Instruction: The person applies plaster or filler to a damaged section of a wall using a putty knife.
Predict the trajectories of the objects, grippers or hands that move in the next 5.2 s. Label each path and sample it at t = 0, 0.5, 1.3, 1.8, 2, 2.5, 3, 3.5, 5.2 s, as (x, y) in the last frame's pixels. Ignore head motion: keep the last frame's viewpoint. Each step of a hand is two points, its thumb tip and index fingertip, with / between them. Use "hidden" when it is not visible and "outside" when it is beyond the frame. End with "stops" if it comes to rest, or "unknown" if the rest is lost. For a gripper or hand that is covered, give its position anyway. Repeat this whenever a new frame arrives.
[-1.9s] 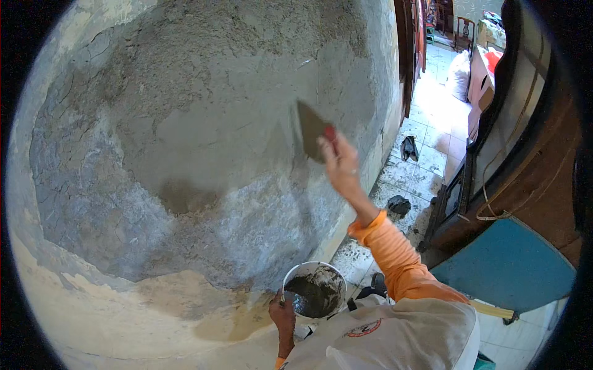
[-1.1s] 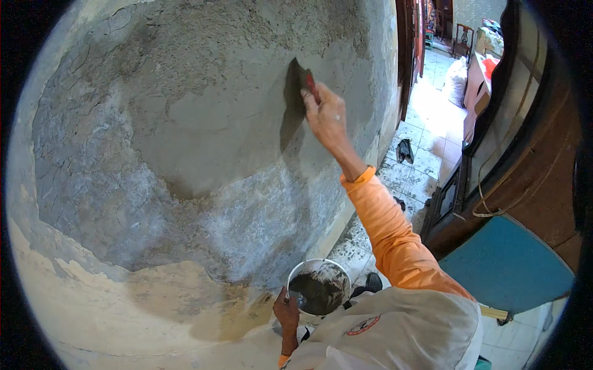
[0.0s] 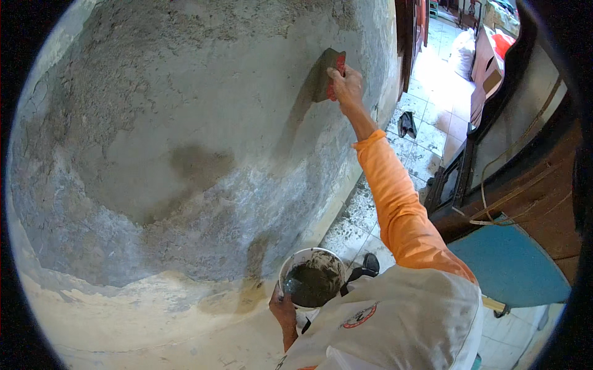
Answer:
wide putty knife with red handle: (331, 75) (321, 116) (347, 76) (306, 87) (310, 109) (307, 57) (295, 122) (249, 90) (268, 159)
white bucket of plaster: (312, 278) (313, 272) (323, 269) (324, 265) (327, 265) (327, 268) (319, 275) (301, 288) (327, 275)
left hand: (287, 295)/(281, 283) (288, 285)/(282, 270) (295, 285)/(290, 273) (300, 282)/(291, 267) (300, 279)/(291, 265) (305, 287)/(294, 276) (296, 288)/(287, 276) (280, 298)/(274, 285) (308, 297)/(297, 286)
right hand: (329, 71)/(328, 73) (333, 110)/(330, 110) (352, 83)/(353, 79) (316, 110)/(315, 100) (325, 123)/(324, 113) (313, 78)/(313, 73) (307, 124)/(303, 124) (249, 118)/(248, 102) (281, 160)/(268, 140)

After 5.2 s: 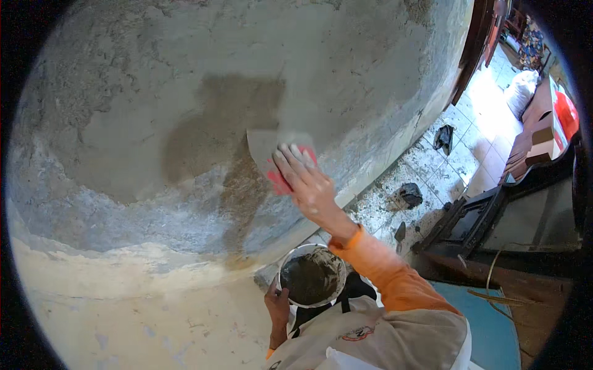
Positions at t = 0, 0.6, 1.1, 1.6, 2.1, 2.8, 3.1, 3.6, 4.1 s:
wide putty knife with red handle: (278, 154) (278, 149) (291, 79) (349, 58) (173, 122) (396, 97) (336, 116) (399, 112) (339, 168)
white bucket of plaster: (312, 276) (307, 282) (288, 284) (273, 282) (276, 286) (276, 284) (288, 283) (301, 273) (304, 272)
left hand: (286, 292)/(279, 277) (281, 293)/(273, 278) (264, 292)/(259, 278) (252, 290)/(246, 276) (254, 293)/(250, 279) (256, 295)/(249, 281) (265, 299)/(258, 285) (278, 292)/(270, 277) (280, 289)/(271, 273)
right hand: (293, 158)/(282, 132) (297, 161)/(288, 136) (294, 107)/(299, 90) (338, 88)/(347, 70) (183, 156)/(181, 144) (393, 102)/(397, 97) (334, 136)/(340, 124) (392, 119)/(393, 114) (341, 176)/(341, 158)

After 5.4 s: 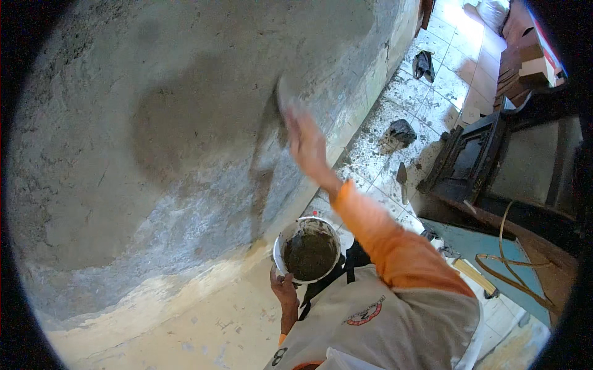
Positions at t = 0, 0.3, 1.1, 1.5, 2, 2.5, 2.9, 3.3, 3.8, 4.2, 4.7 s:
wide putty knife with red handle: (285, 100) (323, 120) (312, 99) (309, 96) (325, 91) (305, 101) (321, 92) (317, 108) (318, 230) (351, 201) (319, 104)
white bucket of plaster: (308, 251) (316, 245) (307, 237) (308, 237) (317, 237) (315, 232) (315, 232) (317, 230) (326, 218) (326, 209) (316, 229)
left hand: (292, 275)/(278, 264) (298, 270)/(288, 258) (288, 253)/(282, 237) (288, 252)/(281, 237) (296, 249)/(289, 234) (294, 245)/(288, 229) (294, 244)/(287, 229) (295, 240)/(288, 226) (308, 222)/(309, 206) (300, 218)/(296, 202) (290, 236)/(287, 221)
right hand: (296, 131)/(293, 114) (331, 144)/(327, 121) (323, 121)/(315, 100) (321, 120)/(312, 98) (324, 114)/(320, 95) (312, 122)/(308, 101) (324, 116)/(324, 95) (324, 134)/(323, 115) (319, 235)/(322, 231) (354, 201)/(354, 198) (319, 109)/(321, 105)

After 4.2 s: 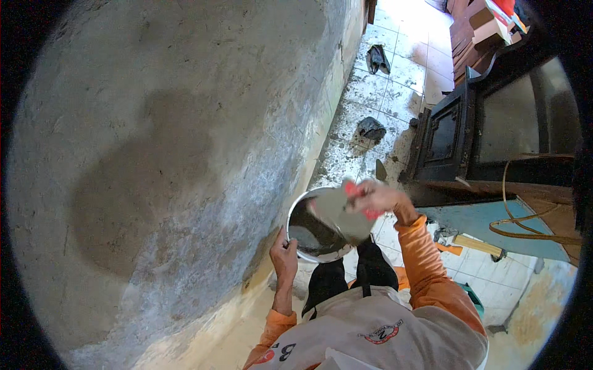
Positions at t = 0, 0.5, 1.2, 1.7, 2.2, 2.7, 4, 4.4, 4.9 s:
wide putty knife with red handle: (345, 211) (291, 114) (247, 118) (257, 105) (279, 96) (302, 119) (318, 229) (266, 134) (215, 149)
white bucket of plaster: (318, 226) (312, 248) (305, 259) (310, 259) (312, 262) (313, 257) (309, 258) (304, 269) (300, 274)
left hand: (294, 242)/(285, 226) (287, 263)/(280, 248) (285, 272)/(278, 256) (289, 270)/(283, 254) (290, 273)/(284, 256) (291, 269)/(281, 254) (283, 271)/(276, 255) (279, 279)/(270, 264) (279, 283)/(270, 269)
right hand: (348, 210)/(346, 207) (292, 119)/(293, 116) (254, 146)/(252, 119) (262, 133)/(261, 111) (283, 126)/(286, 103) (297, 136)/(300, 131) (323, 226)/(320, 219) (267, 136)/(269, 129) (227, 179)/(218, 155)

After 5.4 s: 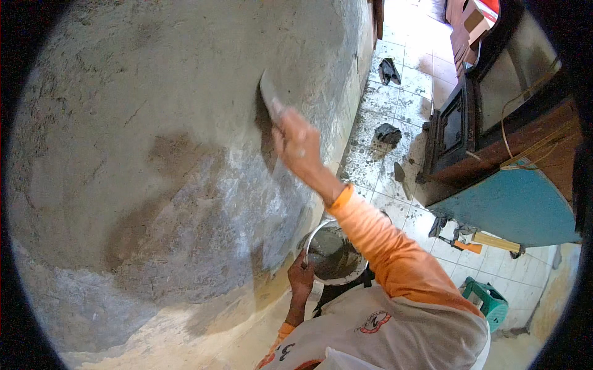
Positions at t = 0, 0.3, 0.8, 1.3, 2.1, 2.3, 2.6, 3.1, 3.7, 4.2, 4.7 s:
wide putty knife with red handle: (271, 97) (304, 103) (286, 137) (242, 190) (325, 43) (290, 29) (282, 147) (269, 95) (337, 227) (335, 71) (322, 47)
white bucket of plaster: (335, 253) (337, 255) (337, 257) (341, 257) (331, 253) (331, 249) (336, 243) (347, 232) (362, 202) (350, 204) (332, 226)
left hand: (313, 263)/(304, 250) (312, 263)/(304, 248) (315, 268)/(306, 256) (316, 267)/(309, 251) (308, 269)/(297, 254) (311, 271)/(297, 258) (317, 268)/(304, 257) (328, 260)/(311, 250) (330, 221)/(319, 206) (324, 228)/(313, 214) (308, 245)/(294, 231)
right hand: (281, 127)/(281, 108) (309, 124)/(307, 106) (304, 150)/(299, 133) (270, 199)/(258, 183) (325, 60)/(327, 54) (295, 54)/(293, 41) (298, 143)/(286, 128) (301, 111)/(288, 99) (345, 235)/(343, 232) (343, 69)/(341, 71) (329, 41)/(328, 40)

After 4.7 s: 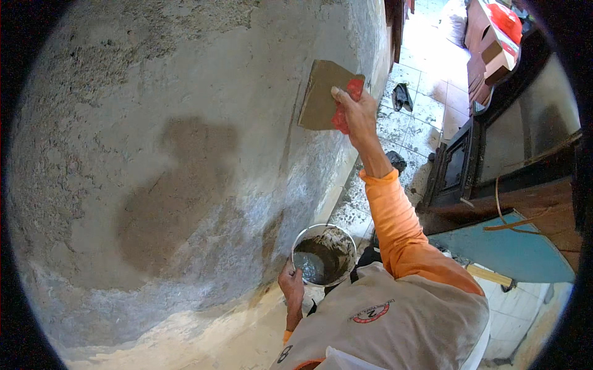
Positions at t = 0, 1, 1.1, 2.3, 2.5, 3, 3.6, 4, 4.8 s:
wide putty knife with red handle: (329, 97) (275, 82) (262, 103) (298, 48) (262, 122) (329, 66) (329, 40) (291, 149) (322, 101)
white bucket of plaster: (323, 255) (320, 262) (320, 263) (331, 247) (326, 252) (329, 252) (331, 247) stops
left hand: (300, 269)/(289, 255) (298, 275)/(291, 262) (297, 275)/(290, 262) (308, 267)/(296, 254) (307, 266)/(296, 254) (308, 273)/(296, 260) (310, 269)/(301, 255) (311, 264)/(302, 251) (313, 270)/(303, 258)
right hand: (336, 92)/(336, 89) (275, 114)/(274, 98) (271, 130)/(267, 112) (301, 76)/(302, 63) (276, 146)/(268, 124) (329, 85)/(330, 81) (334, 62)/(332, 53) (308, 160)/(303, 142) (331, 117)/(321, 98)

